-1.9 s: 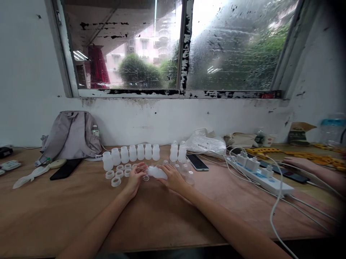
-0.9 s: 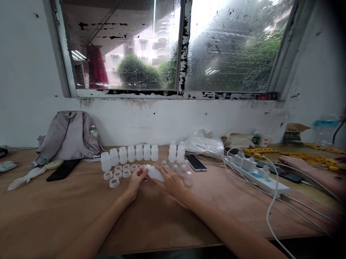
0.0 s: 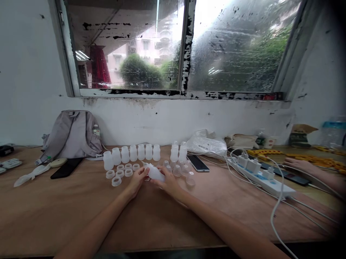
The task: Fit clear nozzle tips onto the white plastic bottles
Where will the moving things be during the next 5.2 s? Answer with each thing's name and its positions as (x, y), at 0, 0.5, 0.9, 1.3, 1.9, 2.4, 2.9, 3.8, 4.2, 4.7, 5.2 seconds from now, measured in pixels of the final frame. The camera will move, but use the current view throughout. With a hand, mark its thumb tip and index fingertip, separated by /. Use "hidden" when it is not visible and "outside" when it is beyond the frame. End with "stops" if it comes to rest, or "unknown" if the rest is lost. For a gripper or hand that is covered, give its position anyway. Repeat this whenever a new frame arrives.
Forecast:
white plastic bottle: (157, 174) (157, 177) (158, 180) (155, 180) (151, 180) (156, 181) (158, 182) (158, 183) (158, 184) (158, 184) (157, 178)
white screw collar with clear tip: (149, 168) (149, 171) (150, 173) (151, 167) (152, 167) (156, 170) (158, 169) (158, 172) (158, 172) (158, 172) (159, 166)
clear dome cap: (168, 169) (168, 169) (168, 169) (168, 169) (168, 171) (165, 158) (158, 164) (158, 166) (158, 167) (157, 167) (159, 162)
left hand: (149, 168)/(153, 167) (150, 169)/(151, 170) (150, 170)/(150, 172) (153, 174)/(151, 165) (155, 175)/(152, 165) (160, 180)/(157, 169) (162, 183)/(159, 171) (162, 184)/(159, 171) (162, 183)/(159, 171) (161, 184)/(158, 169) (134, 168)/(136, 165)
right hand: (152, 181)/(154, 170) (153, 182)/(155, 171) (154, 182)/(156, 175) (154, 179)/(152, 173) (167, 168)/(169, 166) (171, 156)/(169, 150) (163, 163)/(159, 156) (160, 166)/(158, 161) (161, 167)/(159, 162) (160, 167)/(158, 162) (159, 165)/(159, 158)

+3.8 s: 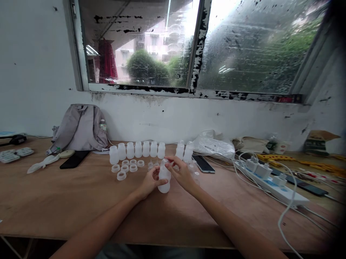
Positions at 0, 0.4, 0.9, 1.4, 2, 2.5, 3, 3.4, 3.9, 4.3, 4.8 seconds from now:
white plastic bottle: (164, 181) (164, 181) (164, 181) (163, 176) (171, 151) stops
white screw collar with clear tip: (165, 169) (165, 169) (164, 169) (166, 164) hidden hidden hidden hidden (173, 145) stops
clear dome cap: (165, 164) (165, 165) (164, 165) (166, 160) (172, 142) stops
white screw collar: (141, 163) (141, 163) (141, 163) (141, 163) (141, 163) (141, 163) (141, 163) (141, 163) (141, 163) (148, 171) (148, 176)
left hand: (168, 181)/(165, 169) (168, 181)/(165, 169) (167, 182)/(163, 167) (139, 164)/(141, 161) (136, 166)/(134, 163) (136, 167)/(132, 164) (135, 169)/(134, 165) (135, 169)/(134, 165) (142, 165)/(141, 162) (151, 174)/(151, 166) (149, 169)/(148, 171)
right hand: (167, 164)/(165, 158) (168, 165)/(165, 160) (167, 164)/(165, 160) (165, 163)/(166, 156) (171, 142)/(172, 138) (174, 143)/(172, 139) (175, 142)/(173, 139) (174, 142)/(172, 138) (153, 176)/(152, 175) (157, 175)/(152, 176) (158, 177)/(152, 172)

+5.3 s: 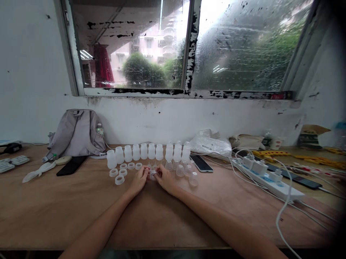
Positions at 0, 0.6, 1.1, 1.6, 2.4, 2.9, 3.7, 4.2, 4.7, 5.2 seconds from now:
white plastic bottle: (159, 152) (159, 152) (159, 152) (158, 153) (167, 173) (161, 173) (160, 175) (161, 172) (161, 174) (162, 177)
white screw collar: (152, 175) (153, 177) (155, 174) (142, 165) (144, 166) (150, 170) (150, 174) (152, 170) (152, 172) (153, 173)
clear nozzle tip: (153, 172) (154, 174) (154, 172) (138, 165) (140, 166) (147, 169) hidden hidden hidden hidden
left hand: (148, 168)/(151, 171) (150, 182)/(155, 176) (154, 172)/(153, 171) (140, 162)/(140, 164) (142, 162)/(142, 166) (149, 166)/(148, 168) (149, 166)/(147, 178) (149, 168)/(150, 164) (151, 170)/(150, 168) (154, 171)/(155, 173)
right hand: (156, 174)/(156, 173) (158, 175)/(158, 173) (157, 173)/(155, 171) (160, 150)/(159, 146) (165, 169)/(165, 160) (160, 179)/(160, 167) (161, 181)/(157, 169) (162, 178)/(160, 166) (161, 180)/(161, 168) (159, 182)/(159, 172)

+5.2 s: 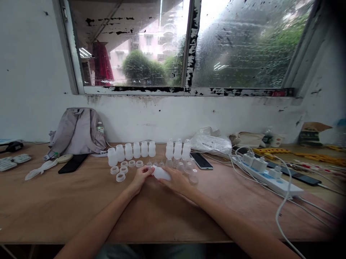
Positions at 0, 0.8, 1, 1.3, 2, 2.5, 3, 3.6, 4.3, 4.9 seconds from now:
white plastic bottle: (162, 174) (154, 175) (156, 176) (157, 176) (157, 176) (157, 176) (157, 177) (158, 179) (162, 150) (162, 149)
white screw collar: (154, 170) (152, 165) (156, 166) (157, 166) (158, 165) (158, 164) (158, 165) (159, 169) (163, 144) (162, 143)
clear dome cap: (189, 166) (184, 163) (184, 163) (181, 166) (156, 156) (157, 159) (157, 160) (159, 161) (163, 140) (162, 140)
left hand: (154, 168)/(156, 171) (156, 169)/(152, 160) (160, 173)/(157, 165) (162, 180)/(158, 166) (163, 183)/(160, 169) (163, 182)/(161, 168) (163, 183)/(160, 170) (162, 185)/(161, 173) (152, 173)/(155, 167) (141, 161)/(142, 157)
right hand: (159, 179)/(160, 169) (181, 160)/(180, 159) (181, 162)/(182, 161) (177, 167)/(179, 165) (154, 152)/(157, 152) (155, 156)/(157, 156) (155, 158)/(156, 160) (157, 161)/(157, 159) (162, 139)/(163, 136) (162, 138)/(162, 133)

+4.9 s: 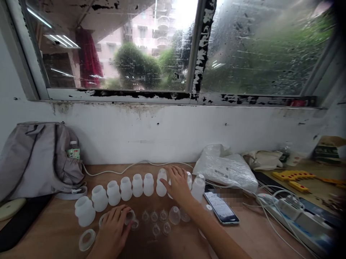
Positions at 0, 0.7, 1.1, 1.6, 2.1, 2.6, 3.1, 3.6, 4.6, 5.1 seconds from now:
white plastic bottle: (148, 185) (148, 185) (148, 185) (148, 185) (148, 185) (148, 185) (148, 185) (148, 185) (149, 185) outside
white screw collar: (130, 217) (131, 221) (131, 220) (130, 222) (141, 236) (156, 255) (155, 256) (164, 246) (173, 235) (171, 237)
clear nozzle tip: (167, 227) (167, 227) (166, 229) (165, 230) (159, 256) (158, 252) (156, 251) (162, 244) (175, 243) (173, 238)
left hand: (129, 221)/(131, 210) (135, 238)/(137, 240) (141, 235)/(139, 236) (135, 234)/(134, 228) (142, 254)/(142, 242) outside/(161, 255) (154, 256)/(156, 258) outside/(161, 254) (153, 188)/(153, 185) outside/(160, 253)
right hand: (163, 178)/(163, 169) (167, 241)/(160, 244) (167, 253)/(162, 256) (173, 239)/(170, 234) outside/(160, 258) (176, 249)/(167, 244) outside (168, 249)/(168, 248) (177, 242)/(168, 234) unknown

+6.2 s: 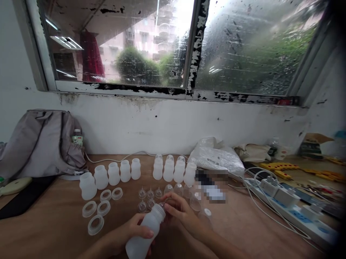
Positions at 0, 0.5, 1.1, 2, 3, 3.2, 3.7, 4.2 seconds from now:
white plastic bottle: (143, 236) (143, 239) (144, 243) (146, 249) (154, 244) (152, 239) (147, 242) (147, 243)
white screw collar: (158, 212) (160, 215) (160, 222) (162, 234) (163, 230) (160, 224) (155, 214) (156, 212)
clear nozzle tip: (163, 205) (164, 208) (165, 215) (167, 228) (165, 217) (164, 215) (157, 205) (158, 203)
clear dome cap: (169, 190) (169, 190) (169, 190) (169, 190) (169, 190) (170, 191) (165, 183) (158, 203)
left hand: (153, 234)/(158, 225) (152, 235)/(157, 227) (152, 246)/(160, 223) outside/(161, 251) outside/(163, 239) outside/(162, 232) (160, 243)/(156, 221) (159, 241)/(156, 222)
right hand: (166, 205)/(163, 201) (166, 205)/(164, 206) (163, 204)/(172, 218) (162, 244)/(161, 226) (163, 234)/(158, 224) (168, 194)/(163, 188) (170, 179)/(164, 175) (160, 199)/(156, 196)

